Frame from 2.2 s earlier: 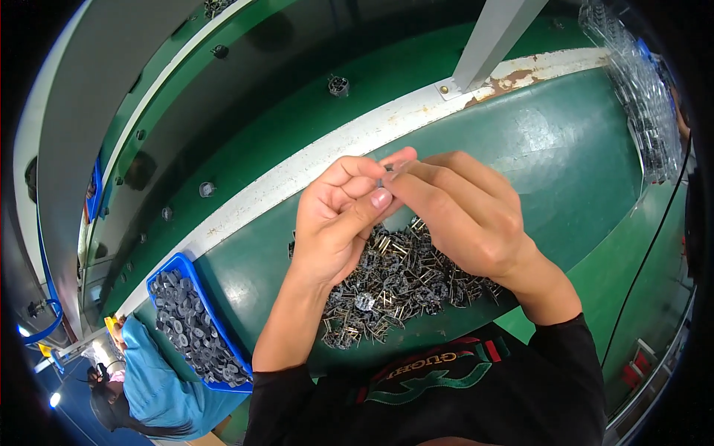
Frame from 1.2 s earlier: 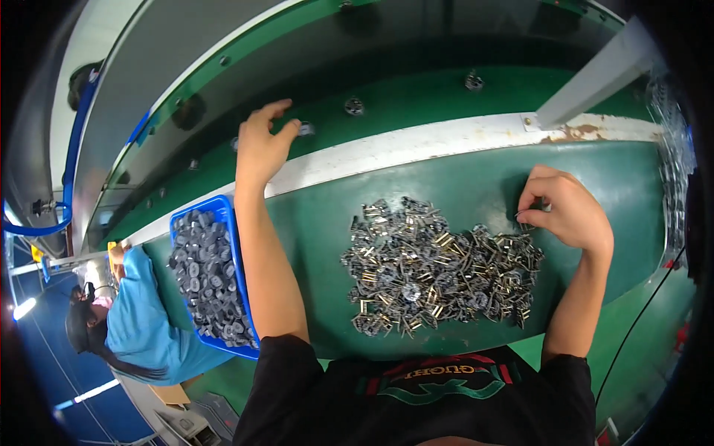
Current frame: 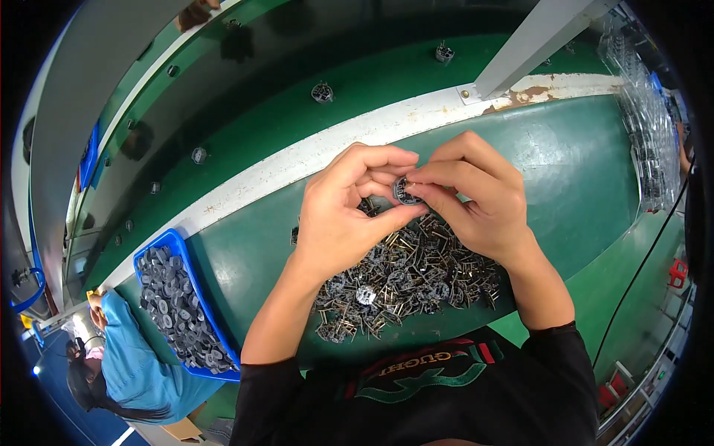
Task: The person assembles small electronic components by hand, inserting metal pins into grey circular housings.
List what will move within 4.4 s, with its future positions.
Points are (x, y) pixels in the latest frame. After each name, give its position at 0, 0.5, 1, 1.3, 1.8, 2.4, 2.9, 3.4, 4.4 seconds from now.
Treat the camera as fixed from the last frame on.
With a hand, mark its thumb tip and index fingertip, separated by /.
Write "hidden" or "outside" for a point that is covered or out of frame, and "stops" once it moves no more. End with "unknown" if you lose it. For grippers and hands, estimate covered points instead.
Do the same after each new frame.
grey round housing: (405, 191) (355, 143) (299, 111) stops
grey round housing: (199, 155) (199, 155) (199, 155) (221, 142) (317, 152) (402, 170) (420, 188) (416, 189) (431, 68)
grey round housing: (155, 187) (155, 187) (155, 187) (155, 187) (155, 187) (155, 187) (155, 187) (155, 187) (245, 116)
black insert with metal pins: (408, 190) (354, 142) (298, 109) stops
black insert with metal pins: hidden (489, 197) (461, 190) (446, 194) (415, 182) (430, 170) (420, 191) (416, 190) (431, 65)
left hand: (417, 210)/(409, 154) (340, 143)/(336, 123) (255, 121)/(246, 105) (248, 142)/(242, 121) (355, 159)/(341, 125) (393, 188)/(388, 143) (415, 219)/(399, 170) (413, 212)/(395, 169) (266, 102)/(260, 95)
right hand: (419, 187)/(416, 174) (479, 185)/(476, 170) (482, 187)/(463, 180) (463, 191)/(442, 191) (430, 180)/(413, 171) (433, 167)/(428, 152) (424, 187)/(428, 175) (421, 187)/(420, 176) (435, 238)/(433, 224)

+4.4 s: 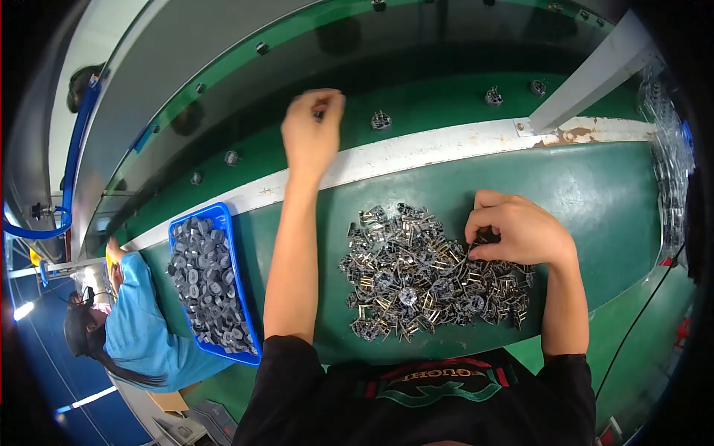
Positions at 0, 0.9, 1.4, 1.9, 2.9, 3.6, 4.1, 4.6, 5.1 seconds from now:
grey round housing: (319, 111) (440, 153) (477, 175) (485, 181) (371, 98) (394, 92) stops
grey round housing: (232, 157) (232, 157) (232, 157) (232, 157) (232, 157) (331, 115) (451, 144) (475, 173) (489, 179)
black insert with metal pins: (482, 237) (491, 178) (477, 179) (484, 186) (370, 97) (394, 90) stops
black insert with metal pins: hidden hidden hidden hidden hidden (491, 168) (498, 172) (479, 184) (475, 188)
left hand: (338, 103)/(332, 95) (435, 174)/(435, 137) (458, 171)/(464, 159) (468, 204)/(472, 165) (368, 99)/(364, 92) (342, 126)/(339, 103) (432, 160)/(437, 135) (461, 204)/(461, 168) (465, 208)/(464, 172)
right hand: (476, 253)/(477, 240) (487, 183)/(477, 167) (480, 182)/(479, 168) (498, 183)/(504, 171) (487, 227)/(489, 213) (506, 175)/(493, 162) (499, 184)/(498, 168) (483, 187)/(487, 173) (479, 199)/(475, 179)

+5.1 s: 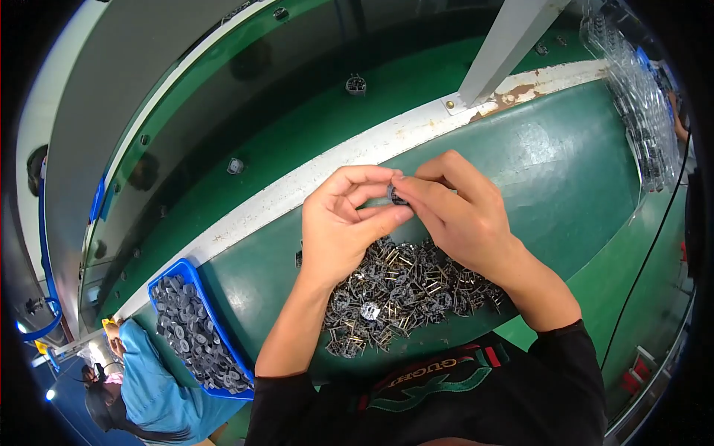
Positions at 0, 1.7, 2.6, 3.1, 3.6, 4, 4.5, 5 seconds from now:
grey round housing: (396, 193) (400, 77) stops
grey round housing: (234, 166) (312, 163) (408, 192) (420, 191) (418, 191) (293, 146) (346, 108) (346, 108)
grey round housing: hidden (221, 153) (221, 153) (221, 153) (221, 153) (221, 153) (221, 153) (267, 129)
black insert with metal pins: (399, 194) (400, 74) stops
black insert with metal pins: hidden (422, 175) (427, 174) (421, 190) (419, 191) (293, 145) (346, 106) (346, 106)
left hand: (401, 213)/(390, 176) (310, 148)/(320, 135) (398, 201)/(405, 166) (407, 213)/(409, 164) (409, 206)/(408, 165) (286, 138)/(285, 124) (242, 145)/(232, 127) (285, 141)/(270, 111)
right hand: (412, 200)/(400, 183) (432, 183)/(426, 175) (433, 171)/(443, 161) (439, 198)/(435, 182) (434, 191)/(432, 185) (458, 228)/(444, 217) (443, 203)/(428, 196) (427, 195)/(415, 194)

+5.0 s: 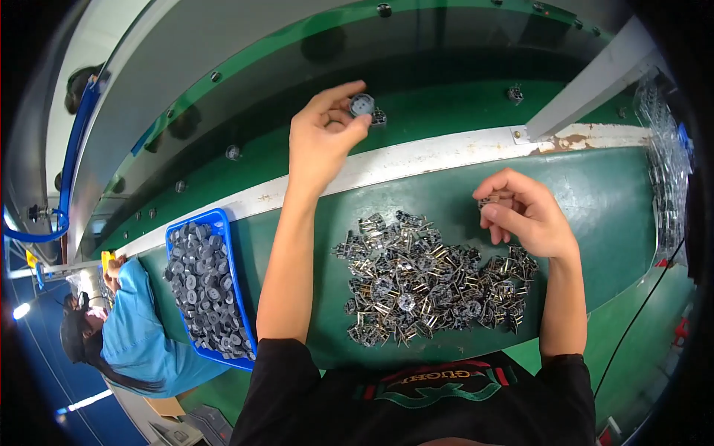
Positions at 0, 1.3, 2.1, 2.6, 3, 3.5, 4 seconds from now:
grey round housing: (361, 106) (510, 197) (367, 119) stops
grey round housing: (233, 153) (233, 153) (233, 153) (316, 125) (462, 161) (482, 198) (477, 205)
black insert with metal pins: (486, 204) (521, 197) (367, 117) stops
black insert with metal pins: hidden hidden (467, 253) (465, 226) (473, 201) (472, 201) (465, 207)
left hand: (366, 124)/(358, 92) (477, 218)/(480, 177) (341, 113)/(334, 102) (328, 131)/(318, 114) (440, 163)/(448, 137) (470, 219)/(472, 181) (472, 221)/(469, 194)
right hand: (487, 207)/(478, 204) (488, 198)/(494, 188) (477, 253)/(476, 247) (475, 225)/(474, 218) (485, 201)/(491, 185) (496, 200)/(501, 187) (496, 208)/(497, 193)

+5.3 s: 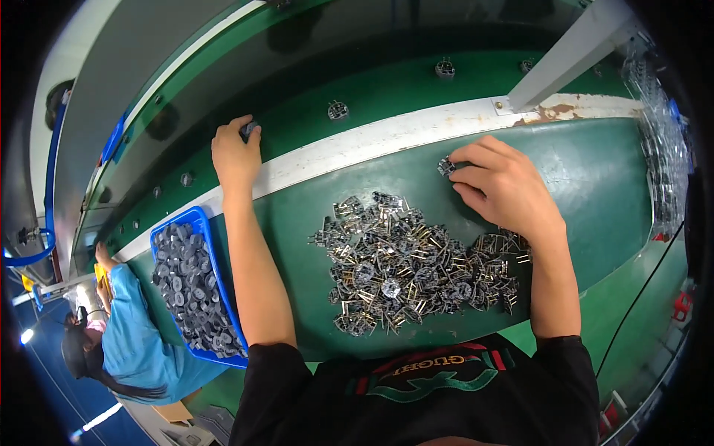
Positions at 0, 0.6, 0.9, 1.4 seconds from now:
grey round housing: (248, 130) (444, 152) (465, 162) (461, 166)
left hand: (257, 130)/(248, 117) (431, 176)/(443, 125) (448, 190)/(459, 143) (444, 190)/(457, 149)
right hand: (463, 185)/(462, 176) (469, 168)/(475, 157) (467, 167)/(476, 160) (471, 181)/(470, 167)

